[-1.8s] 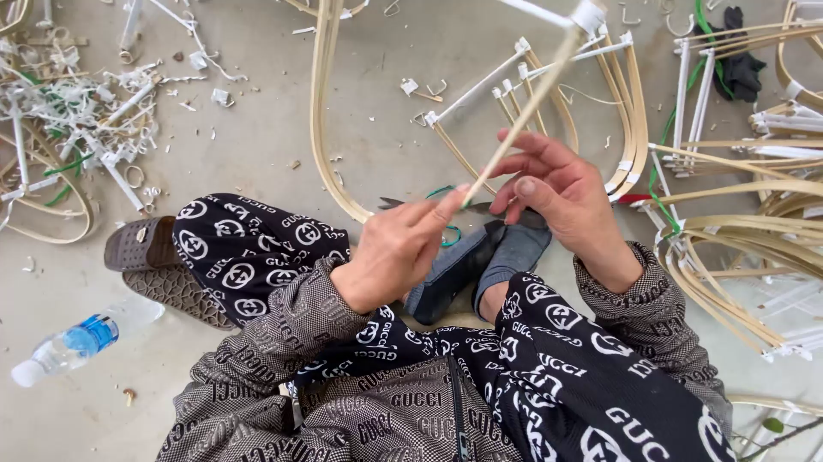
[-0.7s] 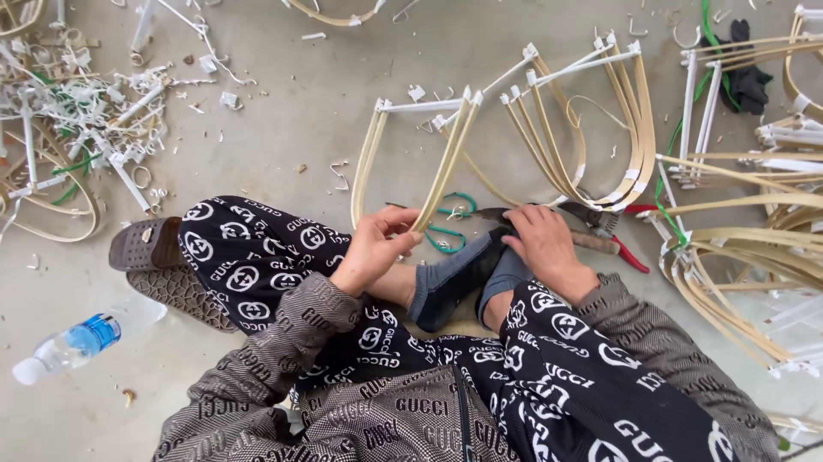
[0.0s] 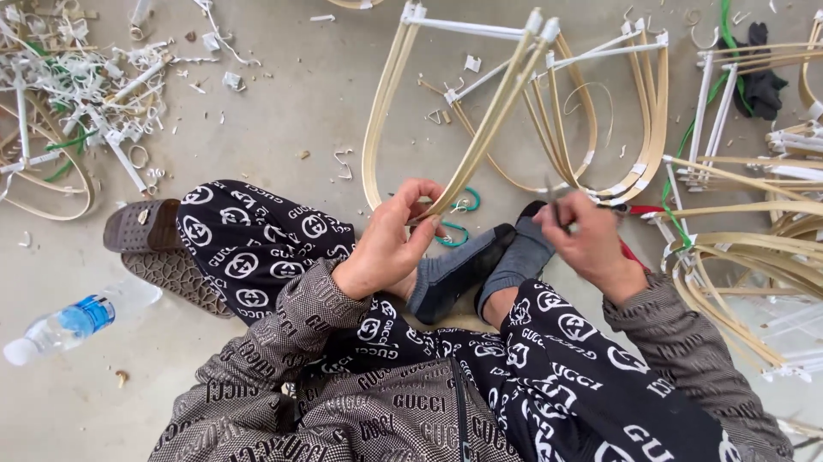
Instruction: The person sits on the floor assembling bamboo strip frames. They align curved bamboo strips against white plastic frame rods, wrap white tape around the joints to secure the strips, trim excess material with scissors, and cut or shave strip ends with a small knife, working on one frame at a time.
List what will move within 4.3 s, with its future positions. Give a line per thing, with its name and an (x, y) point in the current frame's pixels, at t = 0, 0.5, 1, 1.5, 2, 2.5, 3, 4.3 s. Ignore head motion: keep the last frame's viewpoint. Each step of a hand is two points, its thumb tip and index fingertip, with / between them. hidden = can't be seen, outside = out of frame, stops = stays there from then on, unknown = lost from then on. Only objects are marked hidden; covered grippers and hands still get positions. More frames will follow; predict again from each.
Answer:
curved bamboo frame with white crossbar: (444, 115) (468, 128) (484, 140) (484, 103) (435, 128) (444, 122) (413, 144) (533, 205)
knife with wooden handle: (572, 231) (606, 280) (591, 273) (569, 294) (611, 296) (596, 303) (605, 301) (562, 206)
left hand: (433, 223)/(441, 195) (457, 222)/(467, 193) (446, 213)/(451, 198) (454, 205)/(471, 184) (402, 253)/(428, 230) (406, 254)/(441, 231) (381, 273)/(406, 255) (444, 325)/(471, 311)
right hand: (545, 216)/(562, 216) (564, 188)/(533, 147) (554, 183)/(534, 159) (505, 219)/(484, 179) (576, 203)/(545, 175) (536, 226)/(502, 197) (560, 222)/(524, 200) (565, 131)/(527, 83)

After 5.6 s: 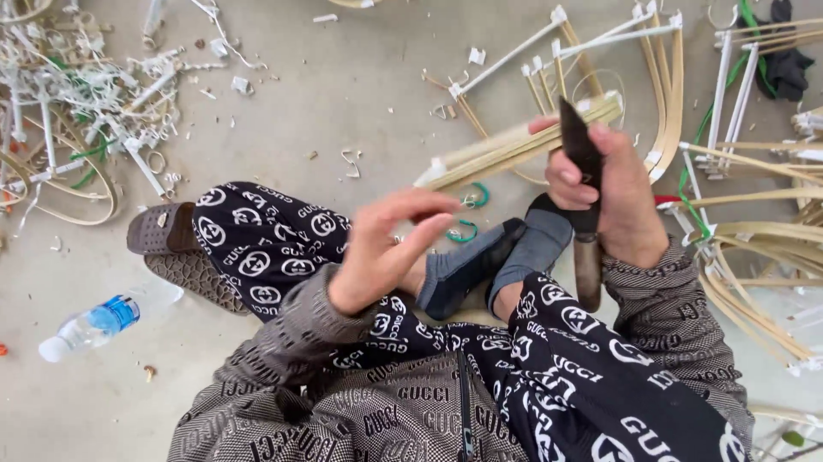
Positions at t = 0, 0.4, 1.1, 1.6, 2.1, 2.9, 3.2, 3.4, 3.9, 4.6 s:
curved bamboo frame with white crossbar: (521, 144) (477, 103) (448, 114) (448, 117) (520, 106) (519, 101) (507, 106) (488, 112) (403, 130) (428, 184)
knife with wooden handle: (585, 205) (588, 215) (536, 267) (546, 264) (548, 276) (549, 282) (550, 273) (563, 270) (566, 258) (547, 264)
left hand: (449, 221)/(465, 211) (437, 191)/(439, 172) (452, 189)/(456, 171) (443, 218)/(455, 196) (458, 215)/(468, 201) (442, 233)/(457, 212) (426, 243)/(455, 211) (411, 260)/(433, 231) (347, 291)/(383, 273) (438, 243)/(442, 240)
right hand: (594, 126)/(537, 128) (588, 142)/(539, 125) (479, 200)/(469, 183) (488, 198)/(477, 183) (498, 221)/(485, 180) (500, 224)/(485, 184) (522, 215)/(502, 181) (534, 212)/(515, 176) (549, 196)/(526, 167) (507, 201)/(495, 188)

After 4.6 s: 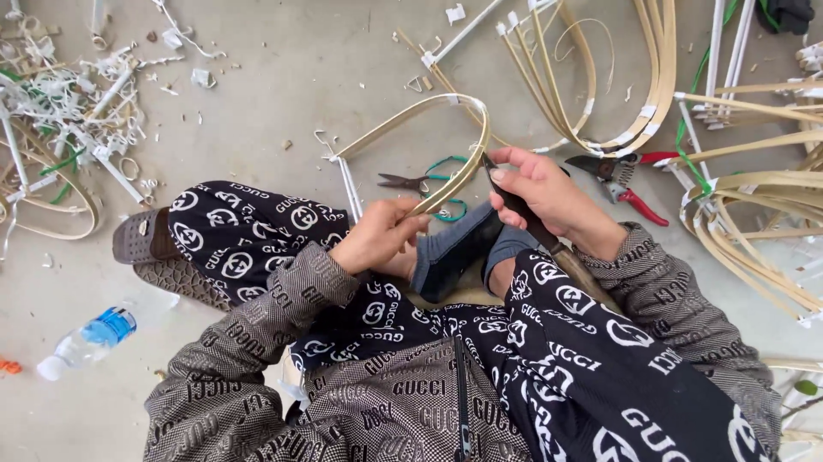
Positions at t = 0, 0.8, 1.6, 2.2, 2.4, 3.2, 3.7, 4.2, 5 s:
curved bamboo frame with white crossbar: (411, 160) (376, 119) (375, 155) (396, 209) (382, 191) (371, 181) (376, 176) (340, 89) hidden
knife with wooden handle: (543, 234) (545, 254) (514, 217) (581, 227) (603, 231) (638, 174) hidden hidden (510, 183)
left hand: (428, 221)/(433, 218) (374, 224)/(392, 203) (330, 243)/(369, 216) (315, 251)/(336, 258) (308, 244)/(330, 248) (313, 246)/(329, 251) (321, 246)/(344, 240) (329, 167)/(339, 134) outside
right hand: (495, 171)/(483, 158) (485, 199)/(463, 181) (486, 219)/(482, 179) (537, 222)/(522, 188) (603, 153)/(594, 111) (689, 46)/(672, 15) (480, 170)/(460, 132) (458, 196)/(455, 161) (701, 13)/(678, 24)

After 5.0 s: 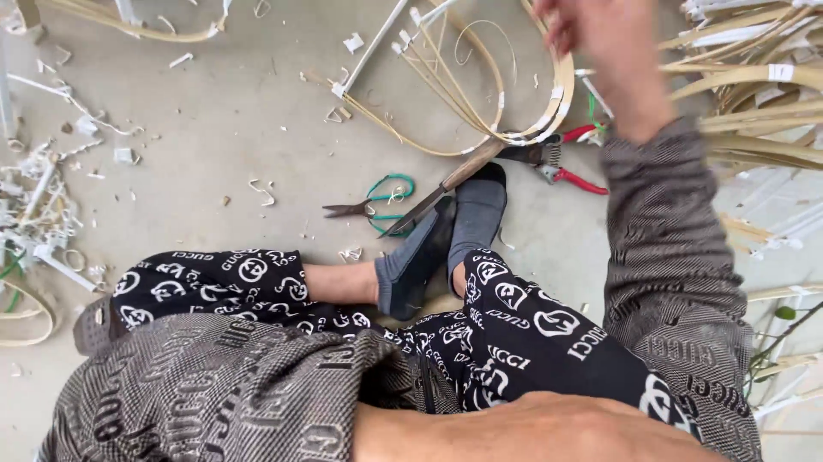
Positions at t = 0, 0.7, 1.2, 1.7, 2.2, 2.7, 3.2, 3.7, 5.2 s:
curved bamboo frame with white crossbar: (502, 64) (622, 29) (471, 59) (438, 71) (411, 72) (403, 56) (356, 83) (342, 183) (336, 173)
left hand: (599, 451)/(639, 442) (332, 228)/(335, 162) (372, 152)/(372, 102) (319, 181)/(266, 119) (647, 255)/(656, 255) (367, 187)/(330, 120) (385, 206)/(390, 182) (348, 208)/(346, 176) (368, 246)/(372, 223)
right hand: outside/(547, 7) (638, 32)/(631, 19) (564, 123)/(543, 116) (516, 78)/(495, 76) (483, 41)/(459, 43) (474, 61)/(449, 66) (403, 146)/(386, 126) (400, 185)/(381, 137) (416, 231)/(402, 199)

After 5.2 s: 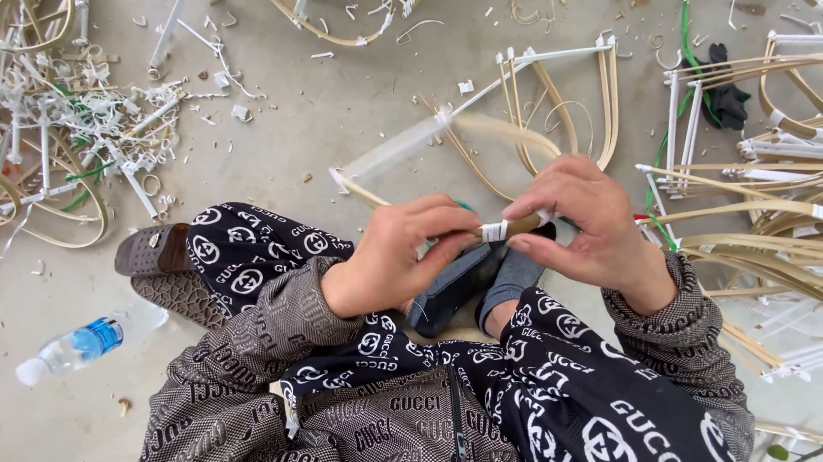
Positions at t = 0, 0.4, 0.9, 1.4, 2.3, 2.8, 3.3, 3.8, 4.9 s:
curved bamboo frame with white crossbar: (457, 180) (395, 107) (413, 86) (410, 131) (362, 180) (458, 240) (435, 196) (513, 241) (439, 260)
left hand: (467, 243)/(478, 226) (451, 237)/(466, 218) (458, 232)/(476, 214) (483, 205)/(484, 186) (458, 184)/(485, 177) (462, 196)/(465, 170) (450, 191)/(453, 193) (451, 198)/(462, 183) (461, 216)/(482, 203)
right hand: (513, 244)/(516, 212) (517, 251)/(532, 239) (511, 218)/(512, 199) (510, 183)/(525, 166) (500, 179)/(507, 169) (476, 182)/(473, 164) (467, 184)/(476, 160) (460, 191)/(466, 182) (479, 173)/(473, 164)

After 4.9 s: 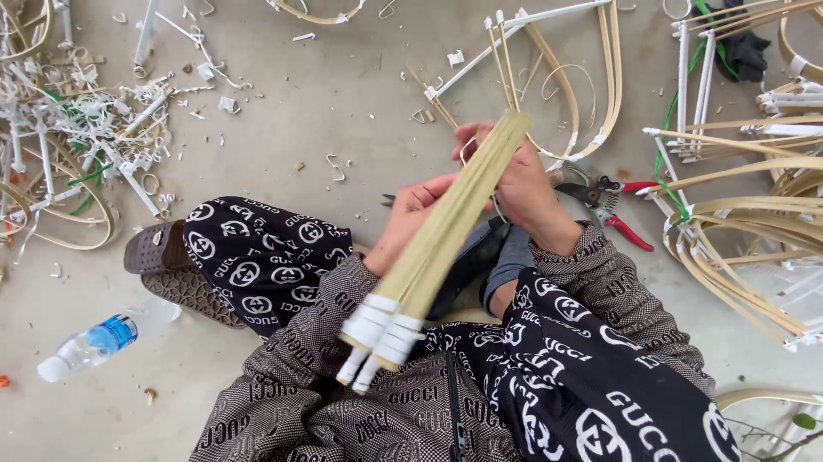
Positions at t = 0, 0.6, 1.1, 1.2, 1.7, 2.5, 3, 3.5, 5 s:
curved bamboo frame with white crossbar: (437, 244) (508, 248) (528, 238) (524, 230) (537, 221) (536, 226) (524, 228) (530, 221) (454, 259)
left hand: (458, 197)/(480, 182) (450, 169)/(465, 158) (452, 164)/(467, 150) (450, 160)/(465, 146) (448, 158)/(463, 147) (455, 166)/(470, 156) (453, 168)/(468, 155) (446, 166)/(458, 151) (444, 156)/(466, 151)
right hand: (477, 149)/(470, 139) (463, 168)/(470, 163) (464, 163)/(470, 156) (470, 170)/(477, 161) (474, 151)/(474, 140) (469, 158)/(475, 148) (477, 159)/(479, 148) (457, 184)/(460, 157) (472, 182)/(463, 174)

